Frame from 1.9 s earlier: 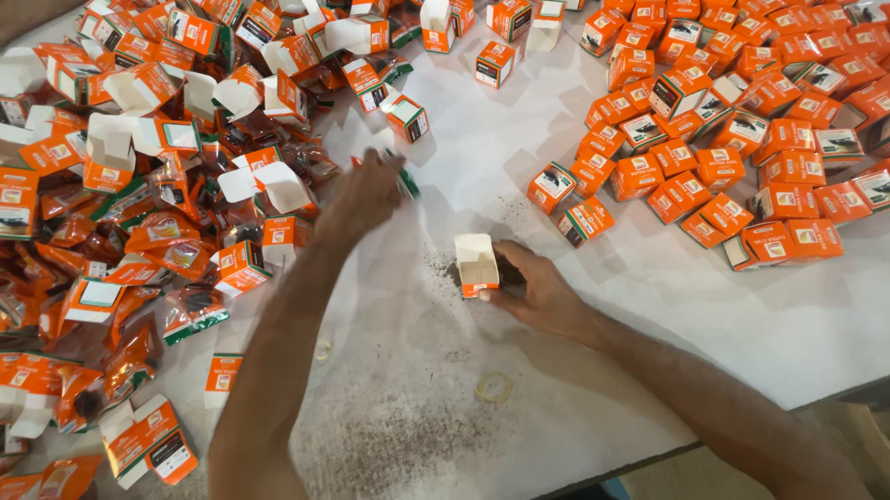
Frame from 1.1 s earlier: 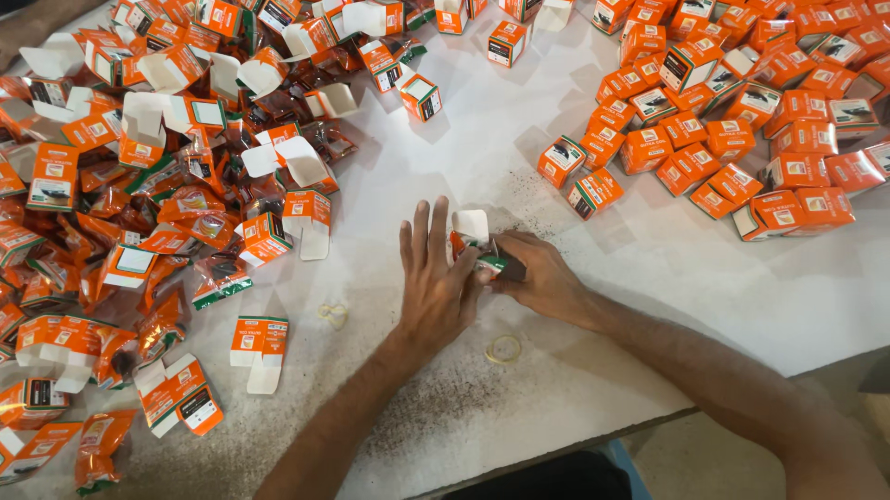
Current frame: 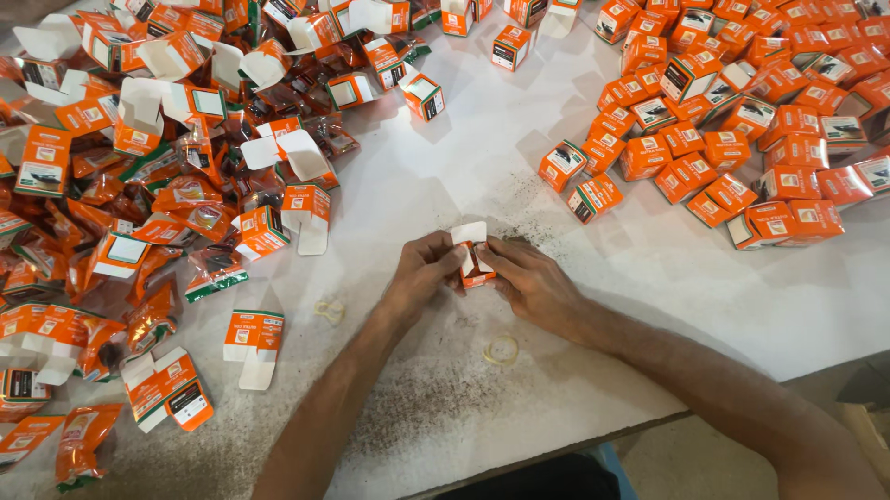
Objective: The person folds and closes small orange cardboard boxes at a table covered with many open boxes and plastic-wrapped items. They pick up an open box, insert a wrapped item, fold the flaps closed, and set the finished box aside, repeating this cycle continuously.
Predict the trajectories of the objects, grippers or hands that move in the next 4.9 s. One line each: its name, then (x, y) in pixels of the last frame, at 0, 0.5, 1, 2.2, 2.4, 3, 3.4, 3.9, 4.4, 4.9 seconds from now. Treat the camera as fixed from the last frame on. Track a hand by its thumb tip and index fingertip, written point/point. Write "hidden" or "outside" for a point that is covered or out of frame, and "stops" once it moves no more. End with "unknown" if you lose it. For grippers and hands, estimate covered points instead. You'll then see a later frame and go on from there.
small orange cardboard box: (474, 260) (480, 264) (482, 264) (605, 150) stops
small orange cardboard box: (421, 94) (421, 94) (421, 94) (502, 219) (495, 229) (476, 248) (477, 248) (476, 252) stops
small orange cardboard box: (307, 158) (307, 158) (307, 158) (288, 156) (331, 143) stops
orange and green plastic packet: hidden hidden hidden (363, 151) (430, 191) (487, 265) (473, 250) (473, 254) hidden hidden
left hand: (458, 253)/(465, 258) (480, 281)/(479, 259) (469, 289)/(471, 267) (372, 159)/(360, 135) (422, 194)/(418, 172) (479, 276)/(484, 246) (477, 247)/(466, 229) (456, 246)/(467, 242) (481, 275)/(480, 252) (477, 287)/(477, 267)
right hand: (496, 286)/(480, 249) (493, 281)/(500, 244) (483, 286)/(478, 232) (503, 243)/(510, 197) (499, 255)/(498, 216) (490, 277)/(486, 244) (485, 282)/(488, 233) (485, 280)/(482, 250) (488, 274)/(501, 240) (495, 275)/(487, 256)

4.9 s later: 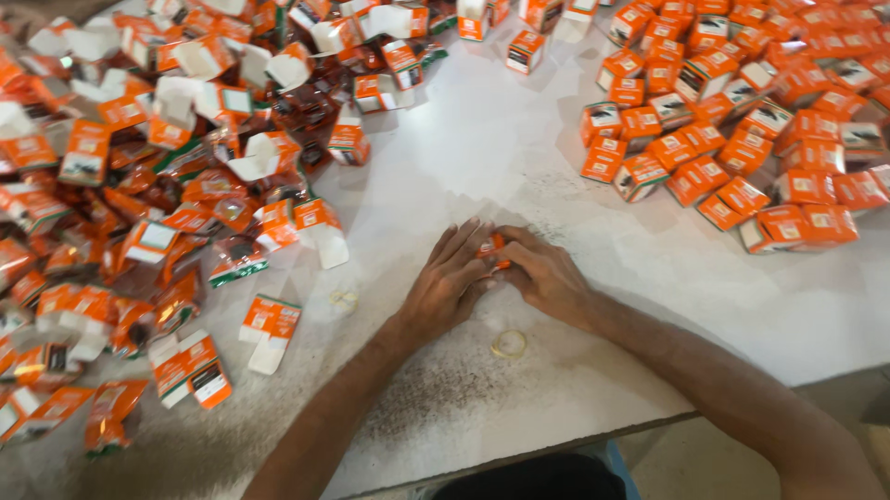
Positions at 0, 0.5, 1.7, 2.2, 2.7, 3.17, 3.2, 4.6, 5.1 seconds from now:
small orange cardboard box: (494, 251) (576, 153) stops
small orange cardboard box: (318, 225) (388, 223) (483, 231) (487, 244) (483, 248) (484, 254) (484, 253) (569, 178) (585, 196)
small orange cardboard box: (275, 225) (275, 225) (275, 225) (275, 225) (275, 225) (275, 225) (275, 225) (274, 228) (476, 260)
left hand: (487, 284)/(488, 264) (399, 223)/(393, 218) (480, 264)/(482, 244) (479, 250)/(472, 229) (480, 247)/(485, 232) (471, 244)/(472, 247) (473, 245)/(472, 249) (306, 225)/(271, 215) (282, 243)/(267, 242)
right hand: (505, 273)/(497, 254) (489, 275)/(494, 213) (494, 278)/(491, 237) (493, 282)/(490, 235) (497, 279)/(490, 232) (496, 280)/(492, 249) (494, 279)/(496, 251) (506, 245)/(525, 193) (489, 283)/(487, 239)

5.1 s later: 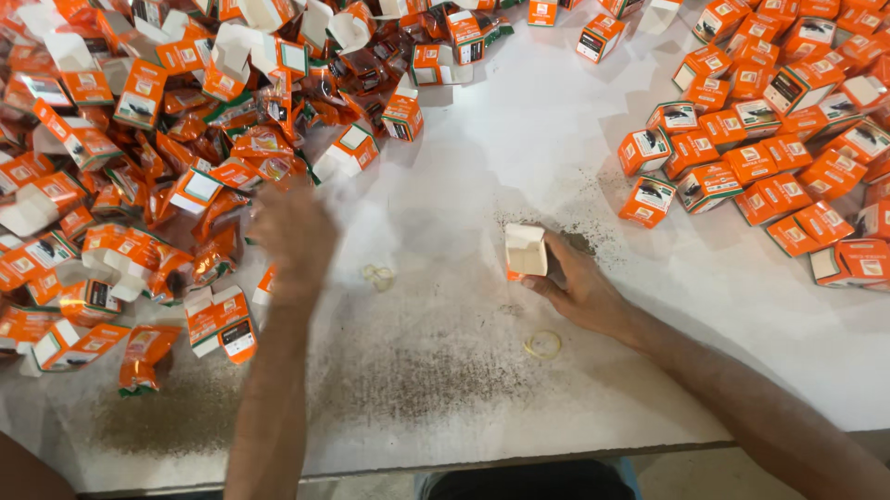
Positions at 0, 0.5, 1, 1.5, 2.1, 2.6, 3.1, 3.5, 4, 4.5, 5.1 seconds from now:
small orange cardboard box: (526, 254) (528, 252) (523, 238) (520, 248) (514, 249) (526, 258) (524, 258) (644, 139) (647, 64) stops
small orange cardboard box: (402, 114) (402, 114) (402, 114) (402, 114) (402, 114) (402, 114) (402, 114) (402, 114) (568, 210) (540, 233) (522, 235)
small orange cardboard box: (349, 151) (349, 151) (349, 151) (349, 151) (349, 151) (349, 151) (349, 151) (349, 151) (356, 141) (369, 155) (369, 155)
orange and green plastic packet: (264, 219) (471, 238) (527, 252) (522, 254) (516, 252) hidden hidden hidden hidden hidden hidden
orange and green plastic packet: hidden hidden hidden hidden hidden hidden hidden hidden (479, 169) (473, 203) (533, 246)
left hand: (320, 209)/(306, 205) (461, 255)/(463, 223) (529, 276)/(525, 254) (518, 248)/(498, 220) (500, 245)/(518, 245) (524, 273)/(530, 247) (516, 285)/(529, 262) (433, 154)/(409, 117) (488, 167)/(482, 144) (468, 200)/(470, 177) (528, 256)/(531, 240)
right hand: (526, 278)/(530, 233) (532, 280)/(533, 238) (525, 283)/(530, 238) (524, 284)/(527, 235) (537, 284)/(527, 241) (532, 282)/(546, 249) (534, 283)/(533, 263) (583, 212)/(630, 166) (556, 237)/(572, 193) (538, 258)/(548, 220) (529, 278)/(536, 230)

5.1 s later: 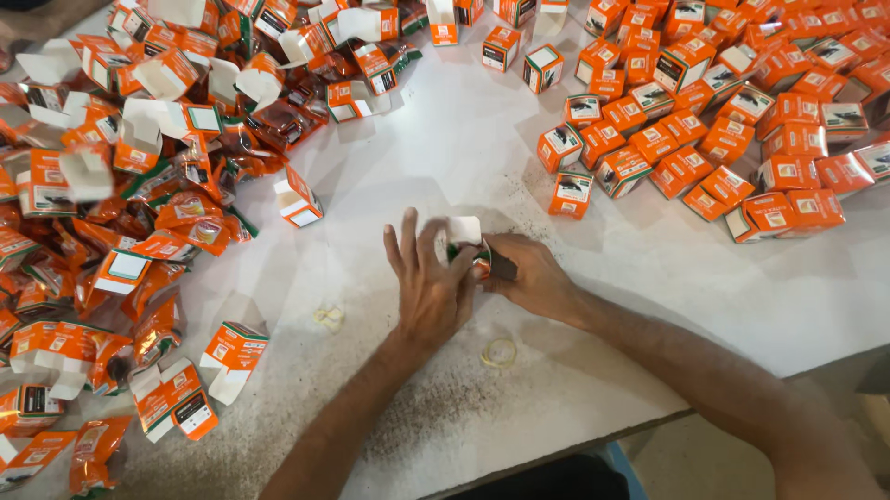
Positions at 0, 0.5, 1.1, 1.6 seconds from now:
left hand: (472, 268)/(471, 252) (460, 249)/(449, 238) (460, 250)/(459, 236) (453, 257)/(460, 242)

